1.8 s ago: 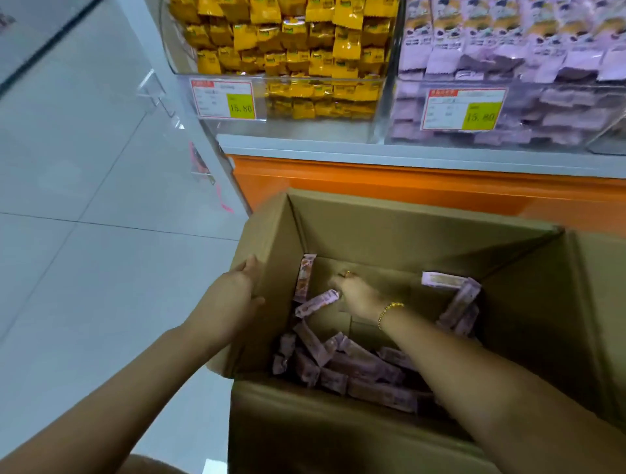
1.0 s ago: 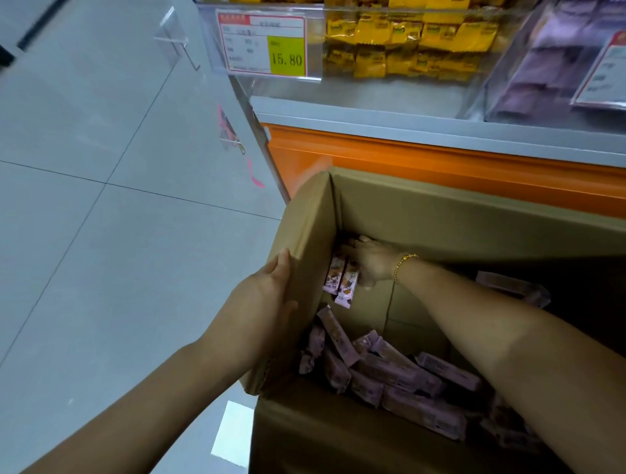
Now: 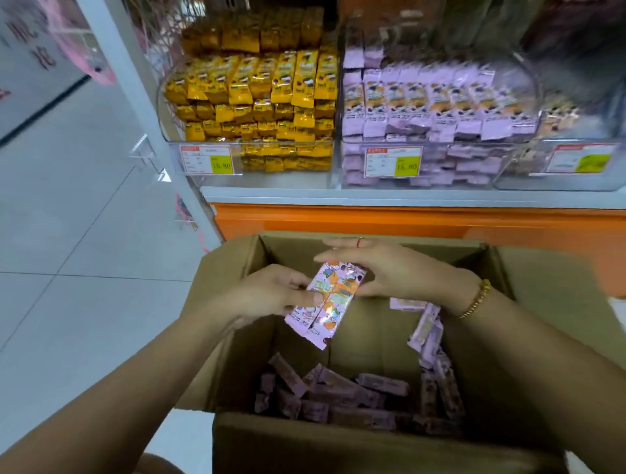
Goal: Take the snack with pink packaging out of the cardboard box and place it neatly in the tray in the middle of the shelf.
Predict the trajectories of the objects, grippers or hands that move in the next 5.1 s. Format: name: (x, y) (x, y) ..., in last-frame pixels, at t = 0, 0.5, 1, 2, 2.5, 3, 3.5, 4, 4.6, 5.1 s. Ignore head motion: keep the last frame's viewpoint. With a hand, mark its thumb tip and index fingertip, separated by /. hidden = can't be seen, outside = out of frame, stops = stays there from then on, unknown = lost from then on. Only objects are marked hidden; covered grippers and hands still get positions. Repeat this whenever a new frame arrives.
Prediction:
pair of pink snack packets: (327, 302) (366, 211) (367, 158) (400, 39) (405, 45) stops
pair of pink snack packets: hidden hidden hidden hidden hidden hidden hidden (347, 382) (378, 250) (461, 205)
open cardboard box: (377, 357) (377, 357) (377, 357) (377, 357) (377, 357) (377, 354) (380, 348) (380, 342) (361, 336) (361, 336)
left hand: (327, 302)/(322, 299) (347, 238)/(358, 225) (383, 177)/(383, 156) (331, 147)/(335, 109) (339, 233)/(336, 244) (308, 448)/(301, 422) (284, 438)/(290, 418) (284, 429)/(289, 410) (367, 251)/(381, 246) (433, 222)/(442, 191)
right hand: (347, 292)/(315, 257) (407, 223)/(430, 200) (378, 210)/(400, 142) (397, 35)/(405, 55) (385, 185)/(396, 199) (360, 367)/(361, 352) (337, 406)/(351, 391) (349, 381)/(357, 384) (388, 273)/(390, 266) (466, 240)/(494, 187)

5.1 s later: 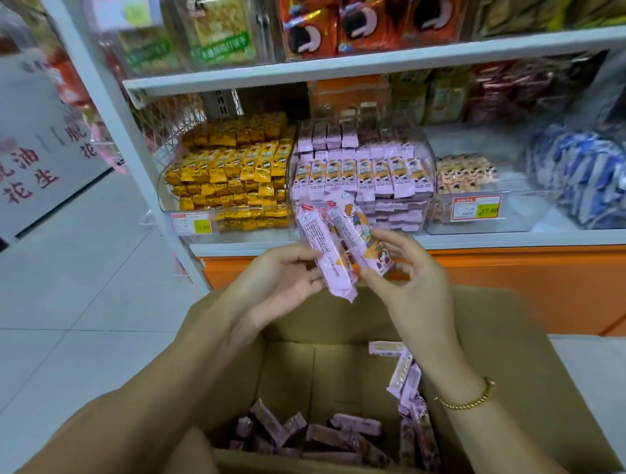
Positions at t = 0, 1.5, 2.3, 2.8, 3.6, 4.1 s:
pair of pink snack packets: (342, 244) (370, 131) stops
pair of pink snack packets: hidden hidden hidden hidden (317, 347) (302, 301)
open cardboard box: (347, 386) (347, 386) (347, 386) (348, 389) (328, 372) (328, 372)
left hand: (327, 258)/(344, 236) (299, 217)/(308, 187) (313, 363)/(302, 367) (279, 462)/(273, 452) (288, 369)/(285, 372) (292, 301)/(307, 300)
right hand: (362, 271)/(369, 231) (356, 127)/(366, 137) (356, 323)/(356, 312) (373, 423)/(367, 408) (321, 369)/(324, 342) (326, 303)/(313, 282)

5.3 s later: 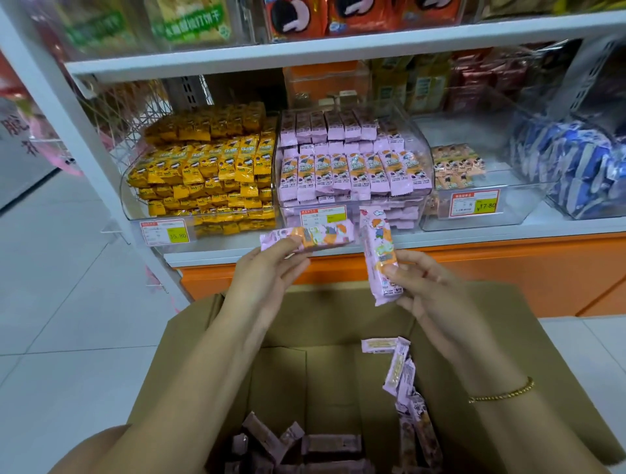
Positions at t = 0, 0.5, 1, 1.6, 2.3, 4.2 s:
pair of pink snack packets: (344, 246) (351, 242) (353, 196) (384, 115) (383, 119) hidden
left hand: (299, 240)/(300, 240) (363, 269)/(362, 251) (347, 209)/(347, 208) (282, 211)/(280, 180) (286, 212)/(280, 174) outside/(347, 466)
right hand: (387, 272)/(383, 258) (367, 264)/(365, 228) (354, 225)/(374, 179) (382, 122)/(394, 128) (393, 131)/(380, 122) (434, 419)/(415, 415)

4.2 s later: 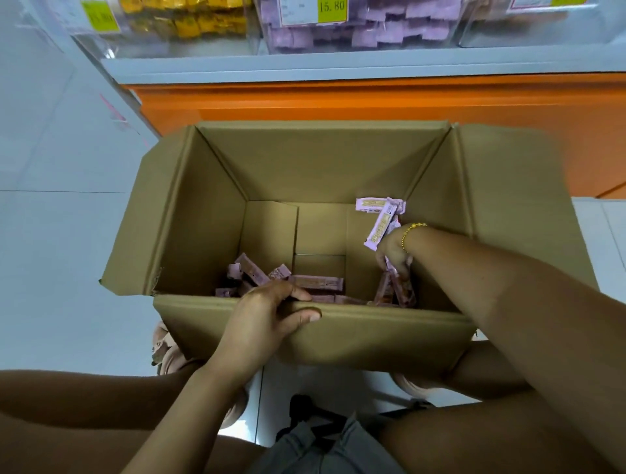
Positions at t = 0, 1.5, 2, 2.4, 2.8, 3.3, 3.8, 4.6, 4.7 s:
pair of pink snack packets: (394, 274) (322, 150) outside outside outside outside stops
open cardboard box: (323, 235) (336, 223) (336, 223) (336, 223) (336, 223) (336, 223) (336, 223) (334, 230) (332, 230)
left hand: (320, 314)/(313, 299) (307, 176)/(309, 185) (266, 30)/(291, 17) outside outside outside (201, 152)/(199, 147) (169, 259)/(177, 222) (170, 259)/(177, 222)
right hand: (411, 275)/(393, 271) (347, 137)/(320, 104) outside outside outside outside (263, 141)/(281, 137) (262, 279)/(280, 270) (260, 278)/(278, 276)

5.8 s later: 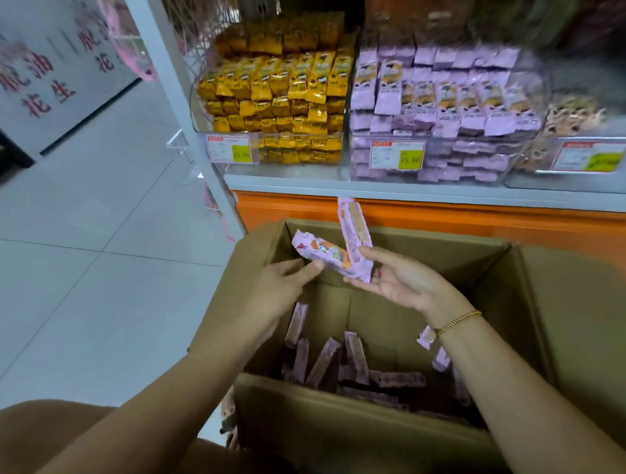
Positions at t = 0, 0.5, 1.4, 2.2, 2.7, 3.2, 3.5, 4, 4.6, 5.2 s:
pair of pink snack packets: (339, 247) (366, 220) (448, 90) (424, 85) stops
pair of pink snack packets: (313, 362) (313, 362) (313, 362) (313, 362) (313, 362) (319, 347) (337, 289) (329, 246) (351, 224) (379, 205)
open cardboard box: (391, 337) (391, 337) (391, 337) (391, 337) (377, 316) (374, 314) (380, 325) (392, 313) stops
left hand: (325, 261)/(316, 263) (348, 211)/(364, 212) (365, 135)/(352, 108) (288, 248)/(279, 236) (249, 315)/(259, 291) (250, 313)/(258, 290) (253, 312)/(260, 294) (329, 250)/(333, 243) (346, 230)/(362, 219) (355, 186)/(362, 192)
right hand: (359, 252)/(345, 250) (387, 234)/(391, 213) (445, 114)/(468, 89) (347, 213)/(359, 214) (345, 334)/(310, 327) (338, 338)/(317, 325) (339, 306)/(345, 302) (343, 257)/(328, 259) (366, 232)/(367, 203) (406, 223)/(413, 197)

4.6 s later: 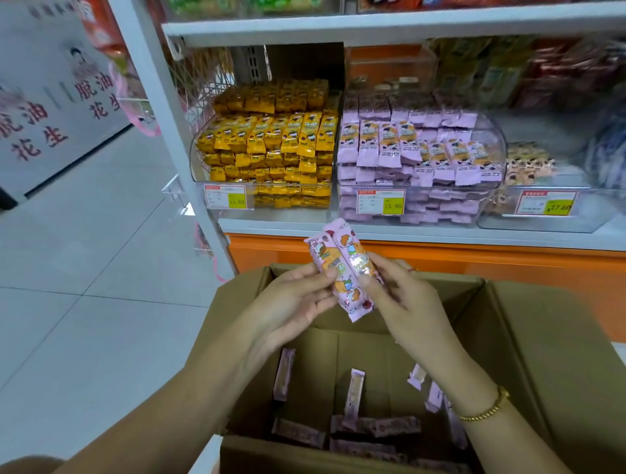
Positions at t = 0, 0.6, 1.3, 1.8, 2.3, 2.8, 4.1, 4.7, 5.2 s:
pair of pink snack packets: (343, 269) (368, 250) (400, 196) (463, 121) (440, 145) stops
pair of pink snack packets: (423, 348) (423, 348) (423, 348) (423, 348) (423, 348) (420, 352) (410, 350) (365, 318) (356, 279)
left hand: (338, 274)/(353, 263) (345, 234)/(351, 238) (402, 233)/(403, 204) (375, 201)/(350, 152) (352, 217)/(348, 188) (278, 332)/(272, 301) (260, 340)/(257, 297) (324, 333)/(317, 306) (343, 282)/(344, 283)
right hand: (357, 275)/(356, 248) (393, 267)/(397, 243) (408, 224)/(417, 199) (445, 138)/(482, 121) (449, 128)/(457, 144) (427, 339)/(427, 336) (424, 361)/(425, 353) (369, 338)/(365, 329) (375, 300)/(372, 282)

